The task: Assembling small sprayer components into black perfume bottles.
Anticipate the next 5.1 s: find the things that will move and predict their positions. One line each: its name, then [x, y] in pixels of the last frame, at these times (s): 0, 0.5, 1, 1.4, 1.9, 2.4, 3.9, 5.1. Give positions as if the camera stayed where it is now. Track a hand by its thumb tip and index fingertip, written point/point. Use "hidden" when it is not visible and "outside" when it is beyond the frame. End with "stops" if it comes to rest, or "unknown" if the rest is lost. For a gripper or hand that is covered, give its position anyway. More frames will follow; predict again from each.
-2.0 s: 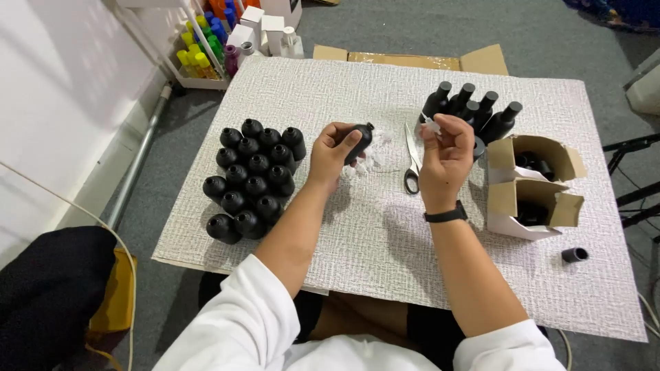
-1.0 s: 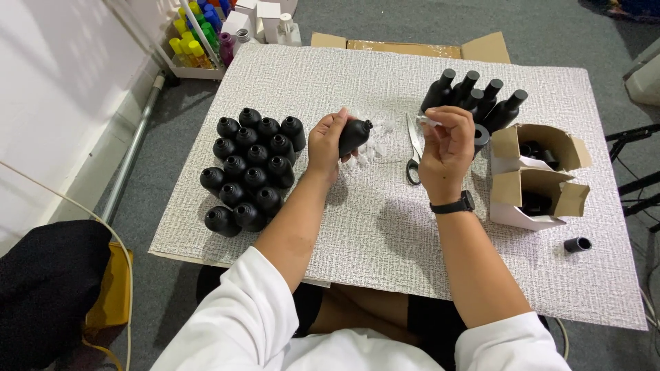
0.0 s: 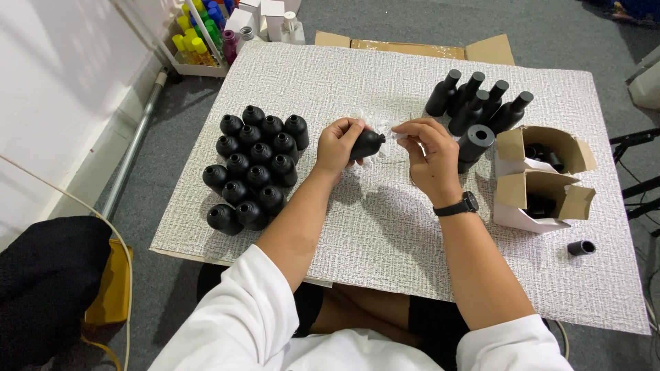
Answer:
white sprayer pump with tube: [398, 136] [393, 140] [387, 144] stops
right hand: [402, 135]/[396, 130] [397, 139]/[390, 134] [390, 144]/[383, 137] [389, 147]/[382, 140] [388, 149]/[382, 141] [384, 144]/[385, 139] [384, 143]/[380, 136] [389, 138]/[391, 152]

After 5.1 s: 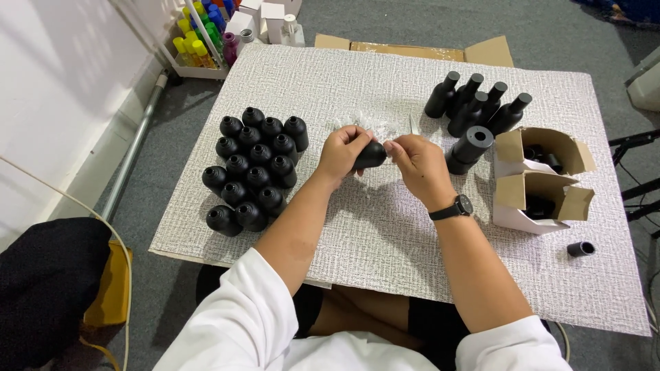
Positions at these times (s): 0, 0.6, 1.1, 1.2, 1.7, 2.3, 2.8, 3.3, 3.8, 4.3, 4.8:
black perfume bottle: [369, 155] [367, 151] [369, 153] [369, 154] [371, 158] [368, 152] [366, 153] [367, 155] [371, 157] [382, 154] [386, 147]
left hand: [369, 133]/[371, 142] [364, 129]/[369, 137] [365, 132]/[371, 140] [366, 133]/[372, 139] [369, 136]/[373, 144] [365, 130]/[370, 138] [364, 132]/[369, 139] [365, 135]/[370, 142] [371, 136]/[373, 144] [392, 161]/[390, 141] [399, 157]/[394, 124]
right hand: [391, 141]/[392, 155] [392, 144]/[386, 136] [390, 150]/[389, 144] [389, 150]/[389, 145] [389, 147]/[397, 173] [386, 147]/[391, 132] [387, 149]/[385, 140] [384, 147]/[388, 147] [387, 148]/[391, 160] [406, 134]/[405, 162] [414, 126]/[406, 155]

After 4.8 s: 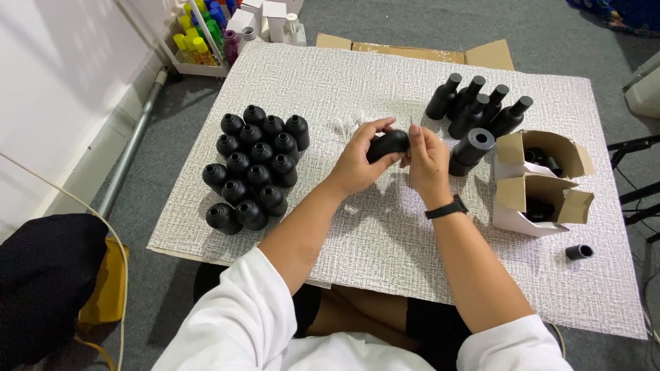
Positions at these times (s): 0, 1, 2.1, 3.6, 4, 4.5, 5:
black perfume bottle: [387, 145] [375, 139] [370, 146] [372, 176] stops
white sprayer pump with tube: hidden [375, 109] [359, 116] [376, 165] stops
small open white cardboard box: [537, 206] [537, 206] [537, 206] [537, 206] [537, 206] [541, 199] [517, 214]
left hand: [400, 156]/[395, 123] [368, 120]/[376, 105] [352, 111]/[371, 119] [348, 114]/[358, 112] [354, 118]/[359, 117] [355, 121]/[362, 112] [367, 120]/[371, 107]
right hand: [415, 125]/[406, 154] [356, 161]/[379, 144] [376, 160]/[366, 163] [371, 194]/[373, 161] [388, 175]/[397, 132] [512, 213]/[532, 188] [507, 237]/[518, 198]

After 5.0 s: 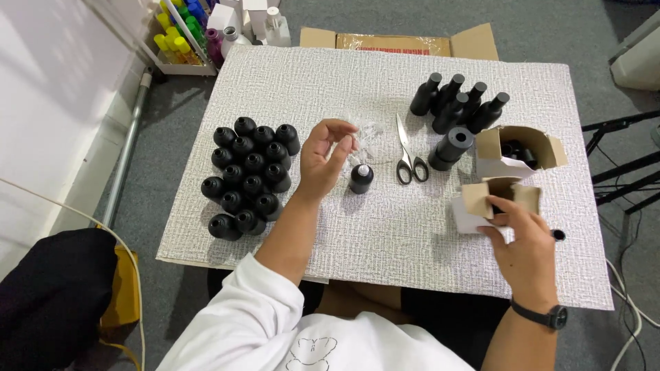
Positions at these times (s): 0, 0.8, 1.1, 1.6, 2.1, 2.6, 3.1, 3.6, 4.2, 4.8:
small open white cardboard box: [495, 206] [381, 220] [374, 222] [366, 218] [367, 219] [371, 219] [374, 219] [374, 219] [373, 220] [366, 218]
black sprayer collar: hidden hidden hidden hidden hidden [368, 223] [389, 207] [441, 194] [434, 215] [431, 214]
left hand: [350, 141]/[353, 130] [367, 252]/[353, 205] [363, 255]/[341, 215] [358, 250]/[335, 214] stops
right hand: [481, 233]/[489, 200] [378, 248]/[370, 224] [395, 224]/[392, 220] [378, 226]/[369, 228] [377, 231]/[363, 233] [379, 231]/[367, 214] [391, 222]/[385, 207] [437, 206]/[435, 187] [436, 220]/[439, 196] [378, 227]/[365, 227]

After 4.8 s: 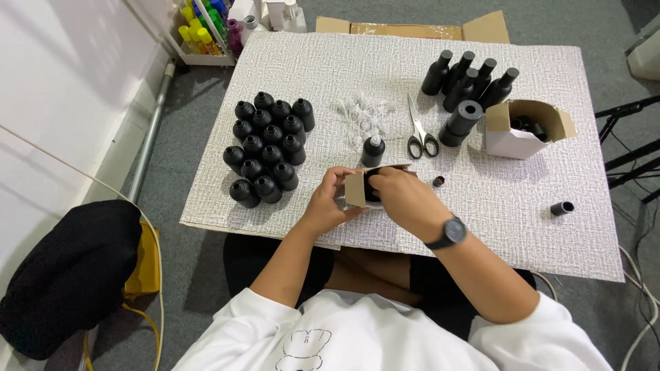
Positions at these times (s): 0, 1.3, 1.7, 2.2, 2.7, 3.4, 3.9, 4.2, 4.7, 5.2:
small black spray nozzle: hidden hidden hidden hidden hidden hidden [383, 175] [372, 173] [350, 165] [352, 178]
left hand: [365, 212]/[351, 178] [363, 212]/[353, 177] [366, 214]/[355, 177] [366, 214]/[355, 177] [366, 216]/[355, 177] [369, 212]/[352, 175] [386, 197]/[379, 167] [376, 180]/[374, 167] [356, 169]/[351, 161] [357, 181]/[352, 176]
right hand: [387, 191]/[375, 192] [378, 198]/[379, 199] [381, 199]/[381, 199] [380, 199]/[377, 192] [380, 199]/[378, 196] [391, 190]/[386, 177] [390, 185]/[387, 174] [388, 183]/[384, 167] [398, 178]/[399, 150] [383, 216]/[412, 160]

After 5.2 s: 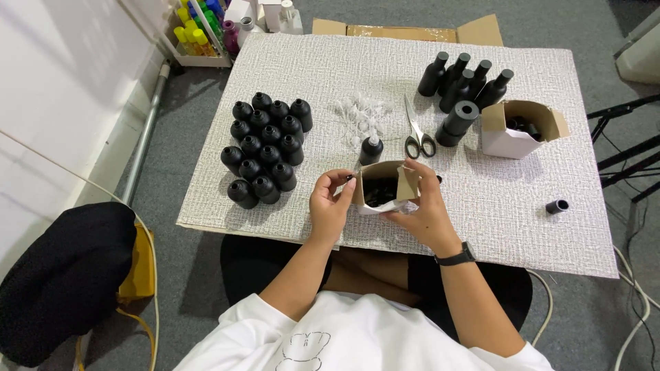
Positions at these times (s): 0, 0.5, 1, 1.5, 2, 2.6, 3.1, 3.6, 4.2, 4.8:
black perfume bottle: [371, 150] [371, 150] [371, 150] [371, 150] [371, 150] [371, 150] [371, 150] [371, 150] [387, 143] [369, 129]
white sprayer pump with tube: [373, 139] [373, 139] [373, 139] [373, 139] [373, 139] [373, 139] [373, 139] [373, 139] [392, 125] [377, 109]
small open white cardboard box: [386, 189] [457, 198] [521, 170] stops
black sprayer collar: [438, 179] [438, 179] [438, 179] [438, 179] [438, 179] [438, 179] [438, 179] [439, 183] [430, 163] [399, 109]
small black spray nozzle: [350, 177] [371, 186] [377, 192] [380, 193] [407, 184] [449, 157] [444, 170] [443, 169] hidden hidden
left hand: [355, 181]/[350, 176] [376, 193]/[372, 185] [379, 200]/[378, 189] [382, 202]/[380, 189] [411, 190]/[404, 180] [401, 188]/[395, 180] [397, 188]/[393, 181] [374, 167]/[363, 157] [404, 152]/[392, 134] [381, 125]/[374, 106]
right hand: [381, 215]/[409, 159] [455, 226]/[489, 171] [521, 201]/[551, 146] [527, 195]/[568, 136] [425, 186]/[429, 170] [449, 163]/[449, 153] [447, 169]/[444, 165] [443, 181]/[447, 172] [432, 163]/[431, 164] [404, 111]/[410, 111]

